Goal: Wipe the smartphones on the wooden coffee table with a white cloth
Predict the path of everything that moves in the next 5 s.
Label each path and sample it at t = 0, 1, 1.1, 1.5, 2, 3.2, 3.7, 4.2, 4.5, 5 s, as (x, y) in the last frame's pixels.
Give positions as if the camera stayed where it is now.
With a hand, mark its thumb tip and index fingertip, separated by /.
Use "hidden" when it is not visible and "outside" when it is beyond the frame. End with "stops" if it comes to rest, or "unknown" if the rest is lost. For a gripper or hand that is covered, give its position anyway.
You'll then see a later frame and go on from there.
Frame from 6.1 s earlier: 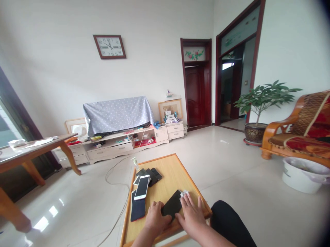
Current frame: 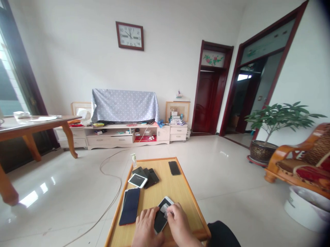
small white cloth: (165, 209) (170, 207) (165, 209) (172, 206) (159, 219) (167, 196) (164, 213) (169, 202) (153, 213) (153, 214)
left hand: (156, 233)/(159, 210) (156, 239)/(151, 217) (155, 238)/(150, 216) (154, 241)/(149, 217) (155, 241)/(149, 218) (154, 240)/(146, 212) (155, 239)/(147, 213) (156, 238)/(150, 214) (154, 235)/(149, 213) (153, 234)/(149, 212)
right hand: (170, 211)/(167, 213) (173, 217)/(170, 217) (167, 225)/(163, 222) (172, 219)/(170, 214) (160, 241)/(154, 229) (162, 209)/(161, 203) (166, 229)/(160, 222) (168, 219)/(164, 213) (154, 229)/(148, 220) (153, 230)/(148, 219)

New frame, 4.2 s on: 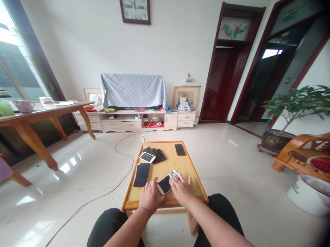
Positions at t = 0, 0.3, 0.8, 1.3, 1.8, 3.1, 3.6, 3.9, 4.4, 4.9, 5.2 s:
white smartphone: (168, 183) (170, 179) (170, 179) (170, 180) (170, 182) (173, 182) (175, 176) (174, 179) (174, 181) (174, 177) (171, 179)
small white cloth: (174, 176) (161, 182) (161, 182) (165, 185) (166, 186) (172, 185) (174, 177) (167, 185) (179, 181) (172, 180) (165, 185)
left hand: (162, 194)/(157, 178) (161, 192)/(157, 177) (160, 192)/(157, 177) (162, 193)/(159, 178) (163, 193)/(158, 179) (167, 194)/(164, 190) (163, 186)/(163, 190) (167, 194)/(164, 192) (175, 198)/(169, 187) (170, 192)/(171, 190) (167, 194)/(166, 191)
right hand: (173, 182)/(169, 179) (161, 187)/(156, 181) (160, 187)/(156, 181) (167, 193)/(163, 186) (168, 193)/(162, 192) (177, 192)/(169, 189) (174, 182)/(168, 182) (170, 185)/(167, 189) (186, 178)/(184, 180) (173, 184)/(170, 182) (167, 184)/(166, 185)

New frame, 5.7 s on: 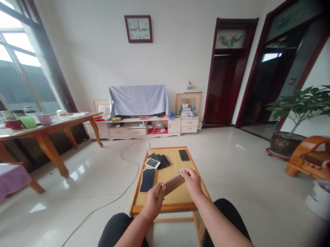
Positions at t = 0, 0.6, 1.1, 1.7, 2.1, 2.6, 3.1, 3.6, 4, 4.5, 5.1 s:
white smartphone: (173, 185) (170, 183) (171, 184) (166, 178) (175, 184) (178, 183) (179, 186) (176, 184) stops
small white cloth: (182, 173) (178, 168) (180, 170) (163, 185) (182, 173) (191, 186) (188, 182) (186, 181) (168, 189) (169, 178) (177, 181)
left hand: (167, 187)/(167, 192) (164, 186)/(165, 192) (163, 187)/(165, 192) (160, 184)/(160, 186) (168, 188)/(169, 192) (170, 188)/(172, 186) (170, 199)/(175, 191) (170, 195)/(168, 179) (166, 193)/(164, 176) (167, 193)/(162, 175) (167, 192)/(164, 178)
right hand: (185, 169)/(183, 170) (177, 184)/(174, 172) (180, 176)/(178, 166) (170, 199)/(164, 188) (183, 180)/(179, 172) (194, 182)/(193, 181) (190, 178)/(190, 179) (186, 179)/(186, 181) (171, 193)/(165, 192) (168, 179)/(168, 182) (175, 183)/(175, 185)

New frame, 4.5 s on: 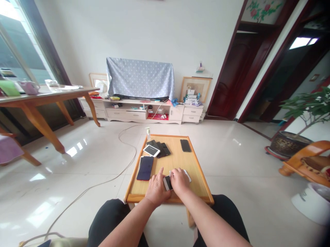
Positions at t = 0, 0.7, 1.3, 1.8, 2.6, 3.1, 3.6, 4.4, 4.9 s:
white smartphone: (176, 180) (176, 180) (175, 180) (175, 180) (177, 178) (178, 176) (183, 145) (187, 142) (187, 143)
small white cloth: (172, 174) (180, 178) (183, 172) (184, 171) (196, 174) (199, 170) (202, 163) (206, 155) (207, 154)
left hand: (168, 190)/(163, 169) (168, 189)/(166, 172) (167, 191)/(165, 172) (167, 191)/(163, 171) (180, 190)/(175, 177) (190, 175)/(184, 174) (193, 142)/(189, 145) (198, 140)/(195, 142) unknown
right hand: (170, 175)/(170, 177) (178, 180)/(177, 181) (181, 174)/(180, 175) (184, 173)/(183, 174) (197, 176)/(197, 177) (201, 172)/(199, 171) (206, 161)/(204, 162) (208, 154)/(207, 155) (209, 154)/(209, 156)

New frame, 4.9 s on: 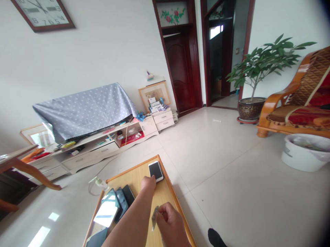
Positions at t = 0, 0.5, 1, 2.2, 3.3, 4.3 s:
dark blue smartphone: (97, 239) (97, 239) (97, 239) outside outside outside
small white cloth: (155, 217) (155, 217) (144, 238) outside outside outside
right hand: (158, 214)/(158, 218) (160, 213)/(159, 218) (147, 231)/(148, 234) outside outside outside

